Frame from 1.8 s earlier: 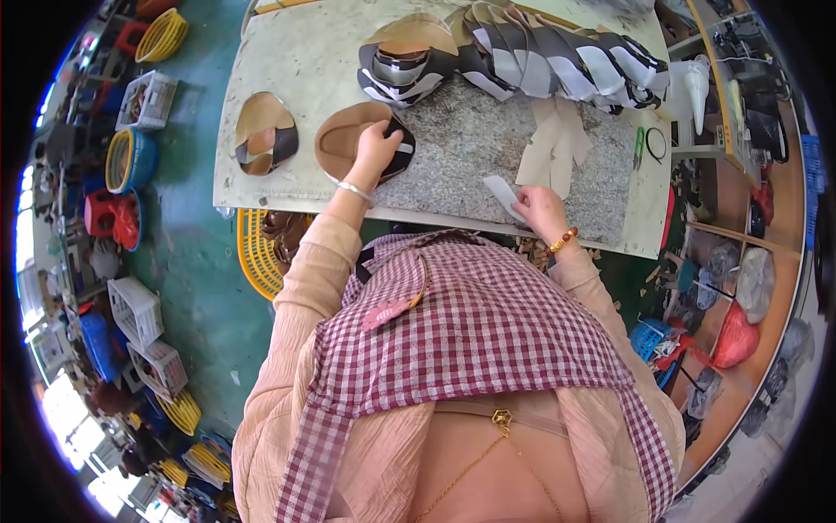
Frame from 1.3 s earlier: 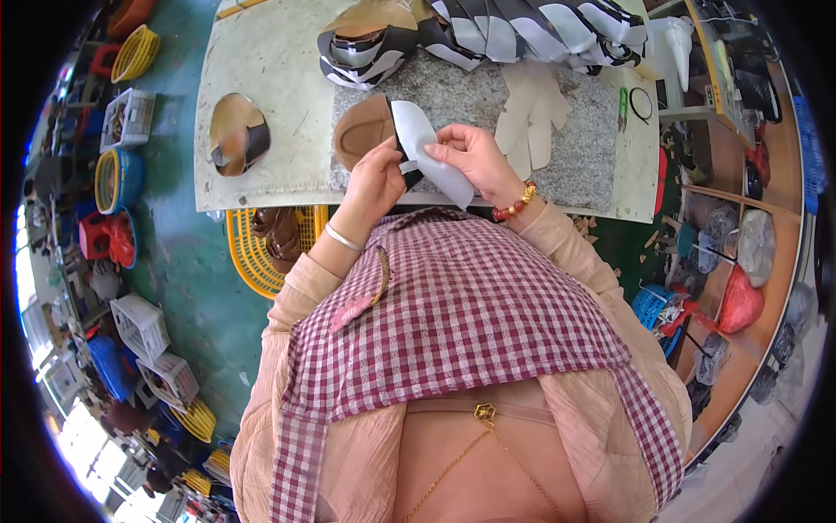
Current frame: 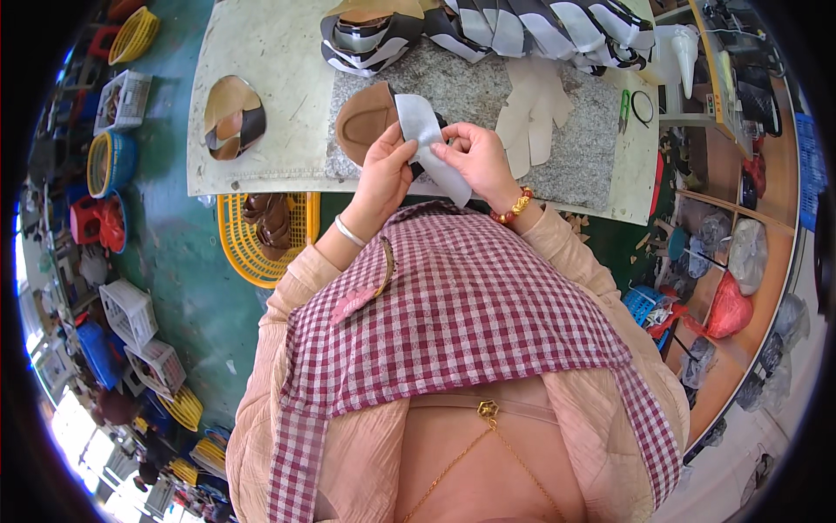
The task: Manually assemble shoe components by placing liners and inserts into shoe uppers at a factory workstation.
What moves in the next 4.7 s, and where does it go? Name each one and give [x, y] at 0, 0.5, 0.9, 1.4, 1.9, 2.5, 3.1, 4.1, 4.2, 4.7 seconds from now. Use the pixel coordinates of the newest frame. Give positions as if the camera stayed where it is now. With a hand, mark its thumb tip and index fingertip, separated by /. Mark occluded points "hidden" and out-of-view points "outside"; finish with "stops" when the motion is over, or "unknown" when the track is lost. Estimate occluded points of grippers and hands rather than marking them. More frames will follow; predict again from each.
tan and black shoe upper: [380, 127] [392, 126] [395, 123] [401, 126] [406, 128] [432, 138] [438, 141] [398, 160] [390, 160] [373, 80]
white fabric liner: [430, 148] [436, 132] [431, 130] [434, 133] [430, 133] [451, 125] [442, 127] [404, 174] [395, 180] [368, 90]
left hand: [413, 136]/[422, 121] [415, 123]/[425, 134] [413, 113]/[426, 126] [425, 109]/[437, 116] [408, 107]/[424, 109] [443, 158]/[440, 151] [428, 139]/[431, 128] [388, 146]/[394, 141] [381, 133]/[384, 132] [308, 103]/[327, 96]
right hand: [435, 151]/[440, 149] [479, 123]/[489, 129] [446, 151]/[443, 163] [448, 155]/[446, 166] [438, 157]/[434, 175] [483, 101]/[463, 98] [463, 109]/[455, 103] [405, 188]/[401, 172] [395, 195]/[393, 181] [334, 61]/[342, 64]

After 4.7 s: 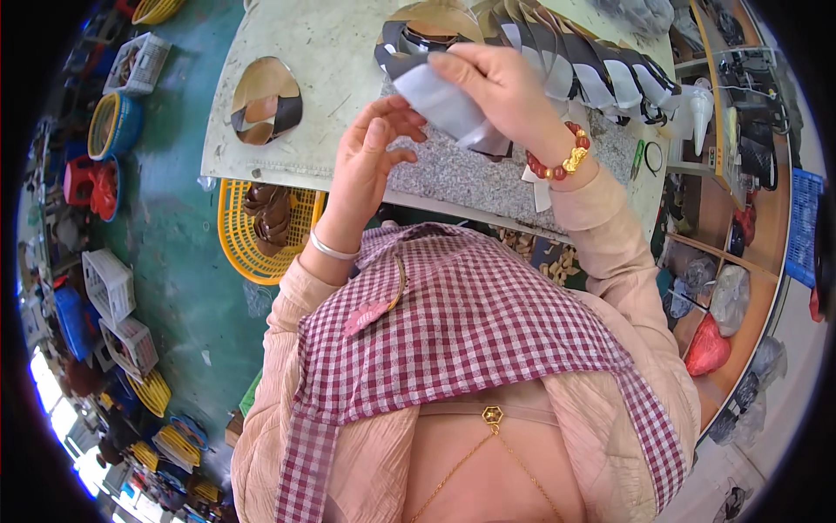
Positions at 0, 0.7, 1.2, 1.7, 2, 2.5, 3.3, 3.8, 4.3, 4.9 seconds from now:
tan and black shoe upper: [451, 98] [408, 172] [419, 168] [422, 174] [419, 170] [425, 179] [431, 16] [429, 39] stops
white fabric liner: [447, 107] [435, 195] [436, 216] [448, 206] [446, 214] [457, 207] [422, 69] [428, 60] stops
white fabric liner: hidden hidden hidden hidden hidden hidden hidden [547, 139] [523, 168] [518, 150]
left hand: [388, 106]/[406, 103] [414, 169]/[426, 170] [432, 190]/[439, 193] [428, 180]/[436, 179] [426, 180]/[433, 181] [431, 178]/[441, 179] [385, 30]/[384, 19] [436, 147]/[443, 130] [532, 201]/[553, 194] [521, 172]/[546, 164]
right hand: [432, 72]/[433, 76] [444, 184]/[440, 171] [444, 208]/[443, 198] [463, 201]/[465, 189] [459, 216]/[459, 203] [460, 200]/[462, 192] [442, 70]/[448, 43] [537, 153]/[549, 144] [541, 170]/[532, 167] [550, 177]/[534, 173]

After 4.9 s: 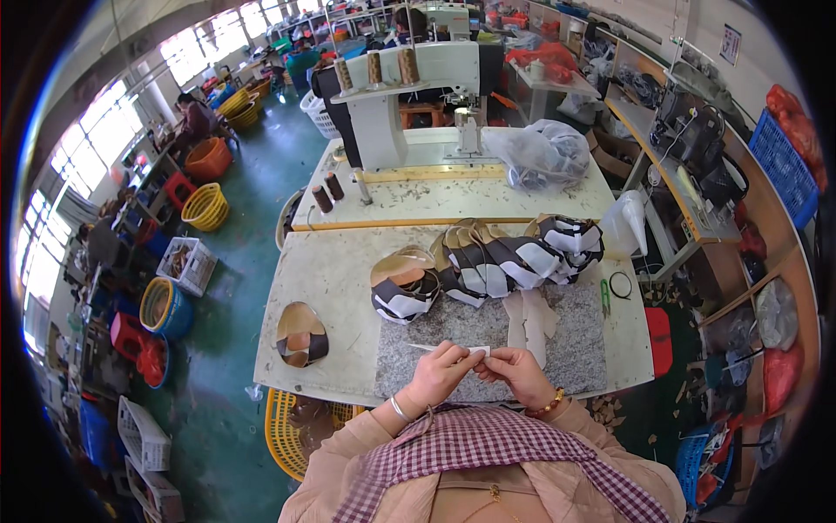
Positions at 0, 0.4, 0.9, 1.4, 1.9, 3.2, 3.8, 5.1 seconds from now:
tan and black shoe upper: [302, 333] [302, 333] [302, 333] [302, 333] [302, 333] [385, 356] [429, 354] [429, 351]
white fabric liner: [460, 350] [481, 355] [470, 357] [460, 352] [432, 341] [448, 354] [450, 361] [444, 356]
left hand: [467, 364]/[479, 353] [469, 363]/[481, 353] [466, 368]/[471, 357] [431, 343]/[437, 338] [412, 370]/[414, 355] [360, 343]/[367, 330] [422, 356]/[435, 341] [427, 340]/[438, 347]
right hand: [489, 360]/[479, 361] [493, 363]/[480, 364] [481, 364]/[471, 365] [495, 360]/[492, 363] [483, 366]/[478, 368] [451, 349]/[451, 345] [454, 359]/[455, 356] [454, 368]/[467, 377]

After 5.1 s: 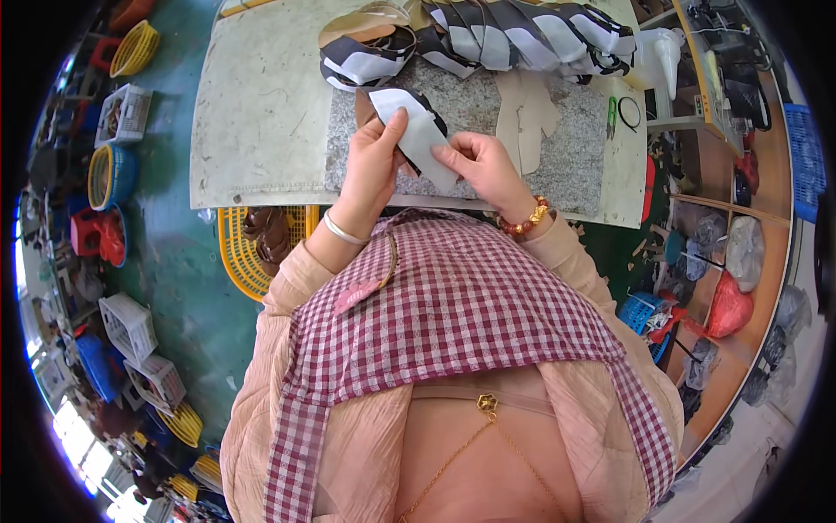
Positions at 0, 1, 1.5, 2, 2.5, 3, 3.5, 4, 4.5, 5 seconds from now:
tan and black shoe upper: [396, 128] [411, 140] [428, 148] [432, 139] outside [381, 45] stops
white fabric liner: [417, 136] [409, 138] [433, 136] [440, 137] [353, 3] [378, 66] stops
bunch of beige backing papers: [526, 118] [526, 118] [526, 118] [526, 118] [521, 121] [516, 124] [511, 130] [517, 144] [541, 162] [543, 189]
left hand: [397, 111]/[412, 121] [418, 132]/[418, 122] [406, 160]/[408, 162] [435, 150]/[440, 147] [417, 193]/[427, 179] [471, 158]/[470, 140] [500, 148]/[485, 124] [493, 131]/[484, 124] [517, 149]/[513, 139] [521, 167]/[522, 160]
right hand: [435, 153]/[451, 167] [450, 136]/[441, 150] [455, 113]/[442, 114] [447, 110]/[440, 113] outside [525, 109]/[539, 103] [513, 118]/[522, 108] [523, 151]/[516, 148] [546, 171]/[537, 170] [550, 205]/[540, 200]

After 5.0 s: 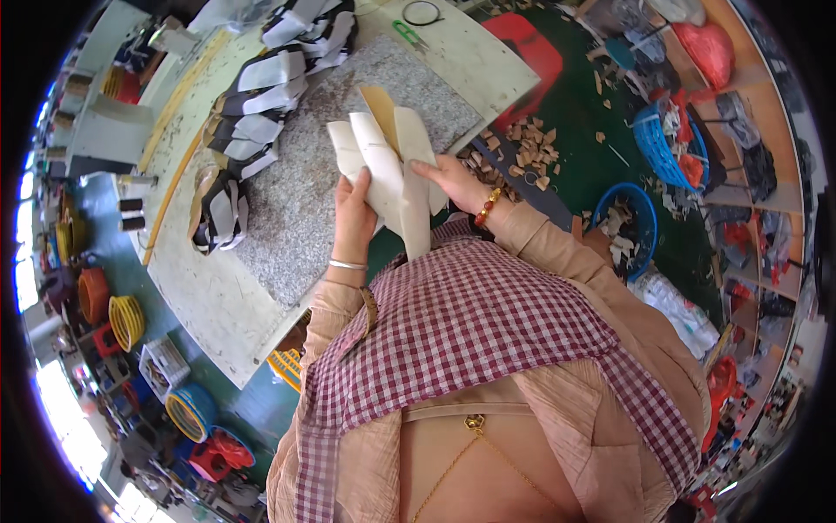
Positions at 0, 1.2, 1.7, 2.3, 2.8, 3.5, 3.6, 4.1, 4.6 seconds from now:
bunch of beige backing papers: [389, 167] [642, 211] [665, 235] [673, 226] hidden hidden hidden hidden hidden
translucent plastic jug with white spout: outside outside outside outside outside outside outside [423, 25] [413, 98]
left hand: [361, 170]/[364, 161] [618, 193]/[610, 181] [600, 216]/[596, 203] [568, 235]/[566, 226] [533, 232]/[525, 217] [410, 177]/[403, 156] [417, 182]/[409, 163] [416, 207]/[410, 188] [385, 117]/[361, 65]
right hand: [416, 167]/[412, 168] [625, 221]/[615, 211] [657, 242]/[648, 236] [642, 222]/[635, 221] [580, 107]/[574, 107] outside outside [481, 32]/[463, 16] [420, 136]/[422, 130]

